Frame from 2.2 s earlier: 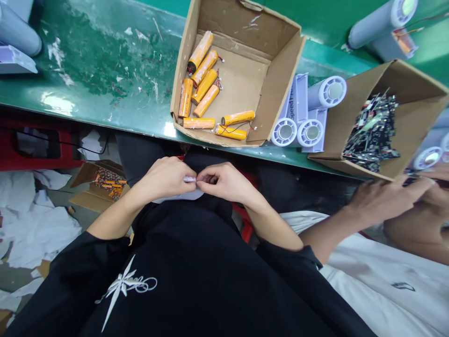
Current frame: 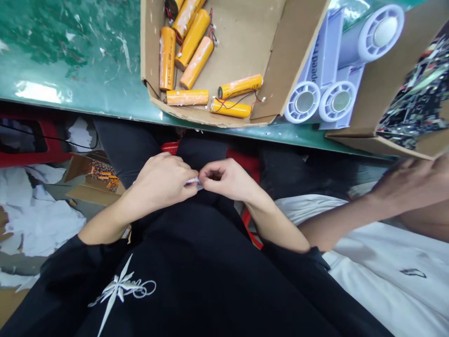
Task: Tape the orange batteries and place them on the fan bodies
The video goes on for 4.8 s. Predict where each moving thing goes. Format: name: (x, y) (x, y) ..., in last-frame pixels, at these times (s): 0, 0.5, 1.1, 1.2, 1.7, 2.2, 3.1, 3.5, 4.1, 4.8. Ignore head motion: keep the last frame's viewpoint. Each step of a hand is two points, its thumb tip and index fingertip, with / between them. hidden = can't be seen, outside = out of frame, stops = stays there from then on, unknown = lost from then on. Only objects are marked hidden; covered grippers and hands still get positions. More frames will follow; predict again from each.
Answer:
white tape roll: (192, 184) (195, 183) (156, 198) (155, 195) (155, 173) (164, 175) (177, 180) (169, 180) outside outside
orange battery: (187, 97) (187, 97) (187, 97) (187, 97) (179, 72) (228, 168) (219, 168) (273, 164) outside outside
left hand: (193, 181)/(187, 185) (194, 179)/(190, 183) (142, 222)/(147, 201) (139, 220)/(141, 197) (142, 172)/(148, 153) (173, 169)/(183, 159) (197, 172)/(201, 169) (187, 174)/(192, 169) unknown
right hand: (201, 183)/(200, 186) (205, 175)/(206, 178) (237, 173)/(244, 186) (242, 157)/(239, 164) (185, 94)/(166, 35) (212, 194)/(215, 140) (217, 177)/(210, 172) (283, 171)/(288, 162) unknown

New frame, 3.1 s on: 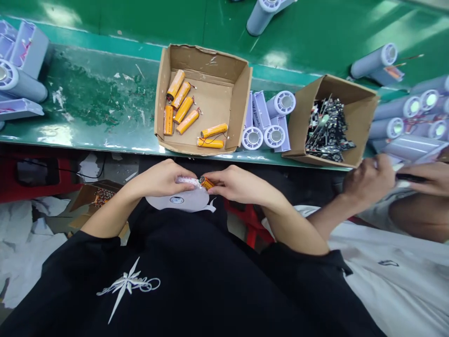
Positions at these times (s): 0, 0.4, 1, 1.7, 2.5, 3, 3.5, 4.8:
white tape roll: (177, 198) (171, 197) (180, 94) (180, 94) (180, 94) (180, 94) (180, 94) (186, 94)
orange battery: (208, 183) (242, 177) (372, 90) (382, 63) (389, 103) hidden outside (285, 23)
lavender fan body: (264, 13) (264, 13) (264, 13) (264, 13) outside (215, 34) (215, 42) (269, 12)
left hand: (192, 187)/(195, 185) (185, 189)/(189, 186) (245, 21)/(235, 23) (353, 72)/(335, 85) (348, 12)/(339, 1) (220, 15)/(224, 24) (226, 6)/(219, 17) (164, 113)/(170, 101)
right hand: (208, 191)/(202, 187) (248, 181)/(253, 175) (345, 104)/(337, 128) (298, 100)/(319, 87) (332, 118)/(324, 102) outside (238, 21)/outside outside

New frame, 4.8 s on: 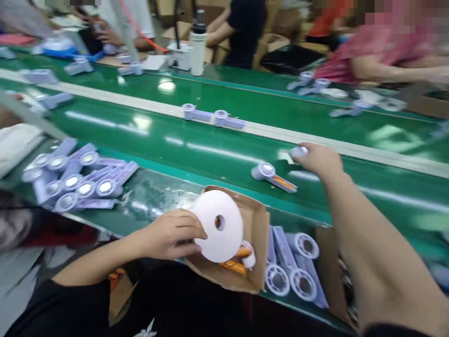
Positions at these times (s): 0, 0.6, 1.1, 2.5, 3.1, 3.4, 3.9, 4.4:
white tape roll: (217, 226) (216, 217) (184, 219) (175, 232) (197, 246) (209, 270) (228, 260) (228, 260)
orange battery: hidden hidden hidden (252, 246) (255, 264) (360, 285) (330, 297) (298, 269)
lavender fan body: (298, 153) (146, 211) (146, 211) (146, 211) (146, 211) (146, 211) (158, 192) (179, 184)
left hand: (200, 252)/(207, 244) (211, 250)/(220, 221) (178, 260)/(189, 232) (168, 256)/(179, 242) (170, 263)/(194, 255) (195, 292)/(213, 271) (170, 199)/(151, 192) (179, 185)/(166, 182)
right hand: (286, 152)/(287, 142) (164, 193)/(166, 184) (228, 253)/(228, 243) (254, 268)/(266, 246) (234, 286)/(236, 260) (321, 274)/(321, 266) (306, 306)/(348, 304) (283, 281)/(312, 258)

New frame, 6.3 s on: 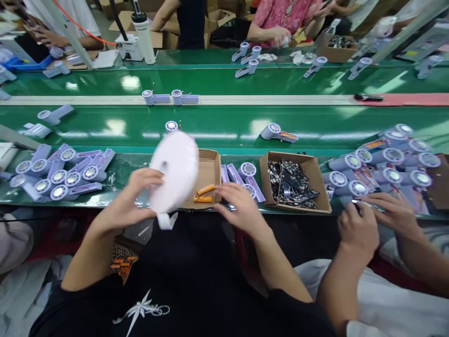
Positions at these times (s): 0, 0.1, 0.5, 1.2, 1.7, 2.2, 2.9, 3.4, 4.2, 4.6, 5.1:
white tape roll: (174, 172) (127, 161) (121, 183) (127, 186) (130, 187) hidden hidden hidden hidden hidden hidden
small cardboard box: (200, 180) (200, 180) (194, 184) (70, 219) outside outside (108, 309) stops
large cardboard carton with flaps: (124, 259) (124, 259) (124, 259) (124, 259) (124, 259) (122, 271) (114, 271) stops
bunch of orange batteries: hidden hidden hidden hidden hidden hidden hidden (137, 271) (142, 259) (139, 260) (113, 309)
left hand: (163, 204)/(164, 179) (138, 194)/(128, 172) (144, 201)/(144, 187) (23, 277)/(49, 244) outside outside (130, 280)/(131, 276) (144, 271)/(138, 274) (138, 266)/(134, 261) (131, 267)/(129, 263) (98, 322)/(104, 316)
right hand: (212, 203)/(207, 192) (198, 215)/(193, 199) (197, 196)/(195, 186) (72, 190)/(97, 167) (81, 260)/(85, 252) (132, 278)/(136, 271) (139, 279)/(135, 278) (141, 274)/(136, 276) (142, 262)/(139, 262) (134, 263)/(133, 264) (106, 316)/(102, 316)

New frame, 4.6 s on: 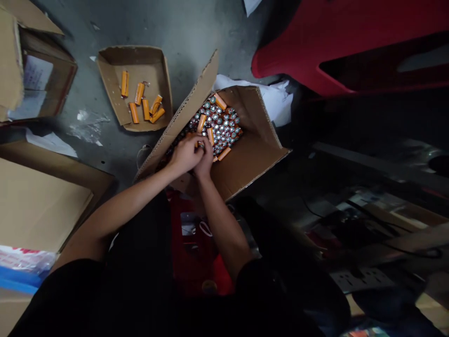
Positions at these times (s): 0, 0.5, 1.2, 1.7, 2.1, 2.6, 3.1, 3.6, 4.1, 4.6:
bunch of orange batteries: (199, 148) (132, 88) (138, 86) hidden hidden hidden hidden hidden hidden hidden
bunch of orange batteries: hidden hidden hidden (187, 166) (187, 166) (187, 166) (187, 166) (192, 160) (197, 165) (136, 93)
left hand: (199, 147)/(205, 140) (114, 74)/(123, 74) (193, 159)/(197, 157) (173, 181)/(184, 162) (182, 174)/(188, 157) (178, 168)/(189, 157) (178, 169)/(192, 161) (187, 165)/(193, 156) (189, 166)/(197, 160) (131, 108)/(138, 91)
right hand: (199, 147)/(196, 134) (125, 94)/(123, 66) (195, 129)/(196, 121) (179, 181)/(184, 158) (179, 182)/(189, 157) (183, 179)/(191, 162) (182, 178)/(188, 164) (187, 171)/(192, 156) (191, 173)/(195, 157) (151, 126)/(145, 97)

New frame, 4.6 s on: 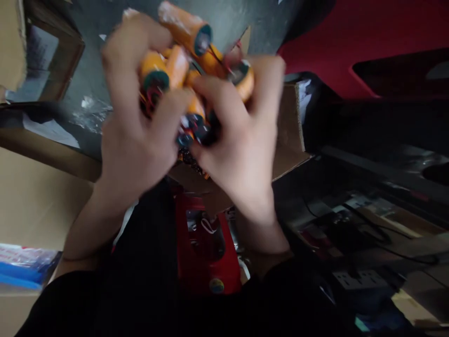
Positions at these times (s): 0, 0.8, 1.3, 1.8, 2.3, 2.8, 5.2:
large cardboard carton with flaps: (248, 135) (246, 137) (235, 136) stops
bunch of orange batteries: (188, 80) (154, 80) hidden hidden hidden hidden hidden
bunch of orange batteries: hidden hidden (214, 169) (214, 169) (214, 169) (214, 169) (224, 167)
left hand: (180, 97)/(183, 77) (201, 159)/(211, 146) unknown
right hand: (191, 120)/(187, 85) (247, 126)/(240, 114) (215, 148)/(209, 139) (197, 178)/(201, 164) (196, 179)/(195, 163) (198, 185)/(196, 160) (229, 172)/(232, 160)

